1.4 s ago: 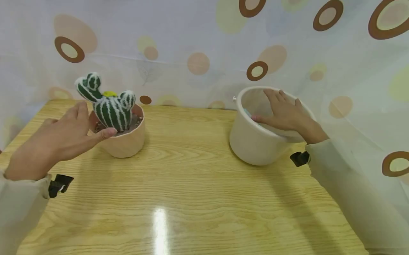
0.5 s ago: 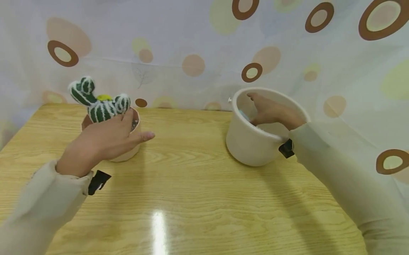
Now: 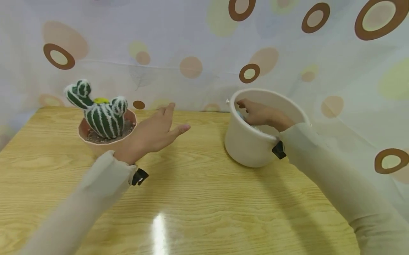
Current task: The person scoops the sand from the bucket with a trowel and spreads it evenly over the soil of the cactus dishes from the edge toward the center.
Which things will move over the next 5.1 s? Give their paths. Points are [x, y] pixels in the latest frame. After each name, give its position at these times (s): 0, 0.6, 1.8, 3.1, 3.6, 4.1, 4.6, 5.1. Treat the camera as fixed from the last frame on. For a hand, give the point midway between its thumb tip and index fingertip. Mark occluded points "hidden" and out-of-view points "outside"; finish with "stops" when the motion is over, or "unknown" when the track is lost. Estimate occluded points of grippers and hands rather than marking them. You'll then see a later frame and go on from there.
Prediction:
light blue trowel: [242, 115] [242, 115] [268, 120] [274, 118] [279, 116] [267, 121] [261, 120] [265, 118]
left hand: [187, 114] [220, 108] [242, 108] [243, 110] [243, 112] [244, 115] stops
right hand: [241, 113] [239, 119] [263, 113] [280, 92] [280, 93] [270, 99] [279, 96] [291, 95]

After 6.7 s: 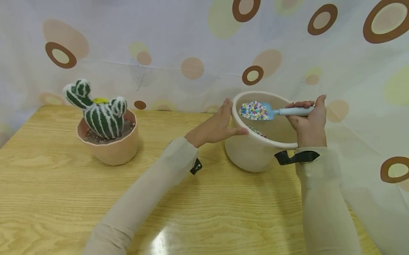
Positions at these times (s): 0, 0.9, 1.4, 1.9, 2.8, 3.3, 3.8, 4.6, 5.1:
light blue trowel: [276, 113] [277, 112] [279, 112] [280, 112] [277, 108] [269, 103] [258, 102] [233, 97] [220, 96]
left hand: [245, 116] [244, 115] [243, 116] [243, 117] [238, 113] [231, 113] [214, 108] [186, 105] [174, 106]
right hand: [320, 102] [321, 104] [323, 102] [323, 103] [321, 101] [314, 95] [301, 93] [275, 87] [261, 86]

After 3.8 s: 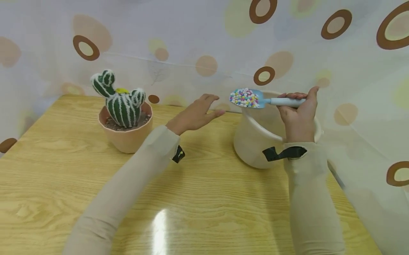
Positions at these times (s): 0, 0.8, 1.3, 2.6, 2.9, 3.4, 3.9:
light blue trowel: [268, 101] [245, 95] [232, 94] [208, 99] [202, 101] [195, 104] hidden
left hand: [226, 105] [200, 100] [189, 100] [165, 121] [152, 122] [128, 118] unknown
right hand: [312, 94] [287, 87] [273, 86] [245, 90] [239, 92] [231, 95] unknown

